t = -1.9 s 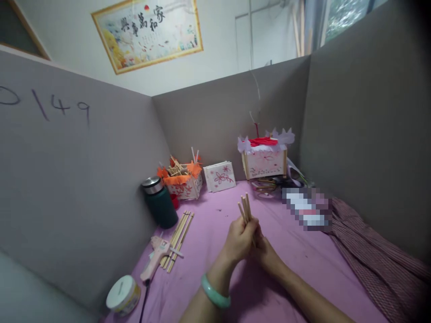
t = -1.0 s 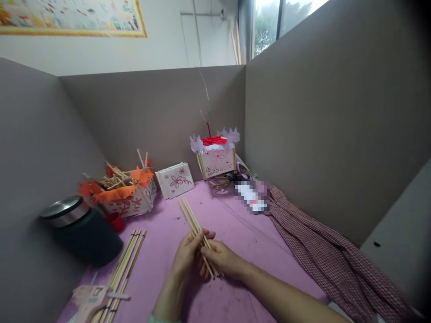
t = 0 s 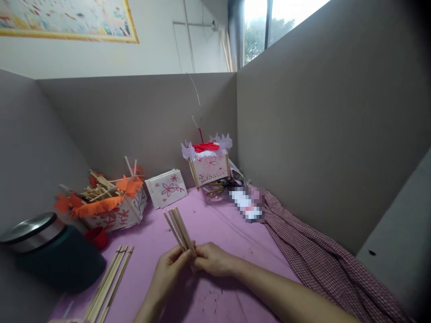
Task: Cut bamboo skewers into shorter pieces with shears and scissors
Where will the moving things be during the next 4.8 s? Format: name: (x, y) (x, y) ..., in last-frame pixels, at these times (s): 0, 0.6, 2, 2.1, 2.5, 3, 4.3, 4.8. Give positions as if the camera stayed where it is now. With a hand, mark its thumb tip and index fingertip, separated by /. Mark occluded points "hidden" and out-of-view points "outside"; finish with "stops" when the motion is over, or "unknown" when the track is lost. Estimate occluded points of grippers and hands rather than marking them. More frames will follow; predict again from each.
bunch of bamboo skewers: (184, 238) (188, 236) (187, 248) (187, 247) (187, 248) (176, 246) (122, 213) (81, 176)
left hand: (195, 250)/(197, 244) (191, 251)/(192, 246) (188, 250)/(192, 258) (188, 250)/(193, 258) (190, 253)/(190, 256) (180, 247)/(184, 249) (137, 228)/(133, 229) (99, 182)/(105, 187)
right hand: (194, 263)/(190, 268) (191, 256)/(187, 262) (188, 255)/(183, 271) (187, 256)/(183, 272) (186, 257)/(183, 273) (199, 240)/(196, 246) (208, 237)/(205, 232) (203, 241)/(201, 240)

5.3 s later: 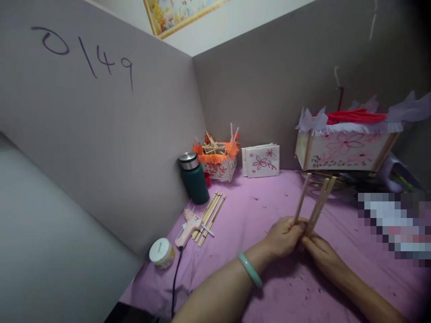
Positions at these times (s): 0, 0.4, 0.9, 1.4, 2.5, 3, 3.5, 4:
bunch of bamboo skewers: (311, 214) (302, 213) (297, 214) (285, 213) (289, 234) (297, 218) (290, 215) (290, 225)
right hand: (296, 233)/(290, 236) (291, 236)/(284, 239) (289, 243)/(282, 243) (289, 243)/(284, 246) (297, 236)/(285, 228) (314, 223)/(309, 220) (291, 227)/(283, 227) (291, 229)/(286, 232)

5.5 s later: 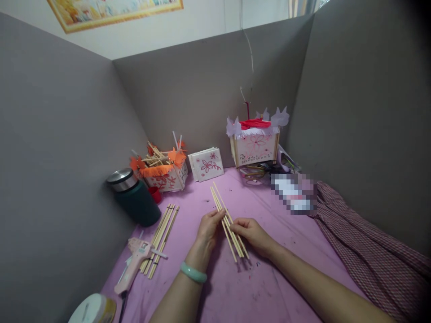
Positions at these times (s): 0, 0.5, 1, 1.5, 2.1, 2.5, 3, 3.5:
bunch of bamboo skewers: (228, 224) (228, 220) (228, 222) (216, 206) (227, 205) (216, 203) (204, 203) (196, 204)
left hand: (227, 210)/(225, 215) (227, 209)/(229, 212) (226, 209)/(228, 208) (220, 204)/(219, 204) (227, 207)/(229, 207) (221, 205)/(221, 203) (213, 205)/(214, 206) (214, 203)/(216, 209)
right hand: (230, 226)/(234, 234) (230, 222)/(231, 232) (232, 220)/(233, 229) (228, 229)/(231, 230) (244, 213)/(240, 217) (238, 215)/(233, 221) (216, 187)/(220, 195) (154, 145)/(140, 159)

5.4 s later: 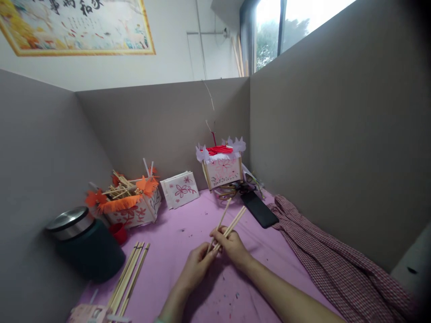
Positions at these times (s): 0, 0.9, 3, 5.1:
bunch of bamboo skewers: (224, 230) (197, 224) (162, 224) (170, 228)
large gold-handled scissors: (226, 192) (226, 192) (223, 238) (241, 263)
green-handled pruning shears: hidden hidden (190, 232) (186, 247)
folded lavender paper: (248, 175) (248, 175) (248, 175) (255, 179)
left hand: (218, 251)/(218, 257) (204, 236)/(205, 235) (178, 234)/(178, 235) (177, 246)/(175, 251)
right hand: (212, 233)/(210, 238) (222, 188)/(220, 189) (245, 240)/(250, 248) (273, 190)/(276, 186)

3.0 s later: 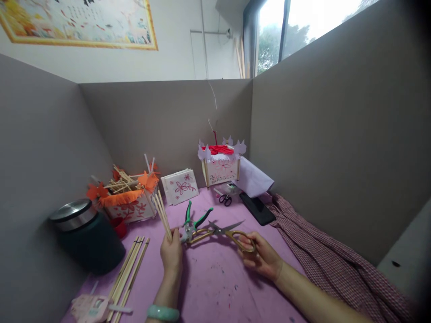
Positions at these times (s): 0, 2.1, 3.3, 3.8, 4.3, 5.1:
bunch of bamboo skewers: (164, 218) (170, 223) (175, 216) (181, 218) stops
large gold-handled scissors: (223, 233) (239, 257) stops
green-handled pruning shears: (191, 226) (189, 239) stops
folded lavender paper: (255, 178) (257, 177) (275, 180) (263, 203) (261, 203) (265, 162)
left hand: (179, 228)/(178, 230) (177, 240)/(175, 245) (175, 231)/(177, 232) (179, 232)/(181, 233) (179, 233)/(181, 234) (180, 234)/(182, 236)
right hand: (245, 235)/(249, 242) (272, 189)/(275, 184) (284, 187)/(287, 178) (268, 223)/(265, 220) (273, 227)/(271, 219) (279, 164)/(279, 162)

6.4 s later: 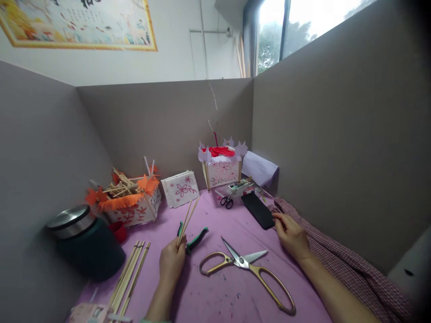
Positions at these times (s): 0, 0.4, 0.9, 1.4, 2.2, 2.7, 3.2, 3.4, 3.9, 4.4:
bunch of bamboo skewers: (186, 224) (185, 224) (185, 225) (185, 225) (187, 225) (178, 224) (157, 226) (154, 220) (167, 223) (185, 230)
green-handled pruning shears: (190, 243) (190, 243) (190, 243) (190, 243) (190, 243) (190, 243) (182, 251) (183, 242) (201, 205) (198, 208)
left hand: (184, 238)/(187, 243) (184, 239)/(187, 242) (183, 238)/(186, 243) (183, 238)/(186, 245) (184, 239)/(186, 248) (181, 235)/(181, 249) (165, 234)/(170, 245) (164, 233)/(170, 244) (174, 232)/(177, 246) (197, 242)/(199, 254)
right hand: (277, 221)/(273, 216) (277, 221)/(273, 217) (276, 221)/(271, 217) (275, 221)/(271, 218) (275, 222)/(271, 219) (270, 224)/(267, 220) (196, 246)/(194, 244) (197, 240)/(196, 237) (205, 211)/(205, 208) (198, 246)/(193, 235)

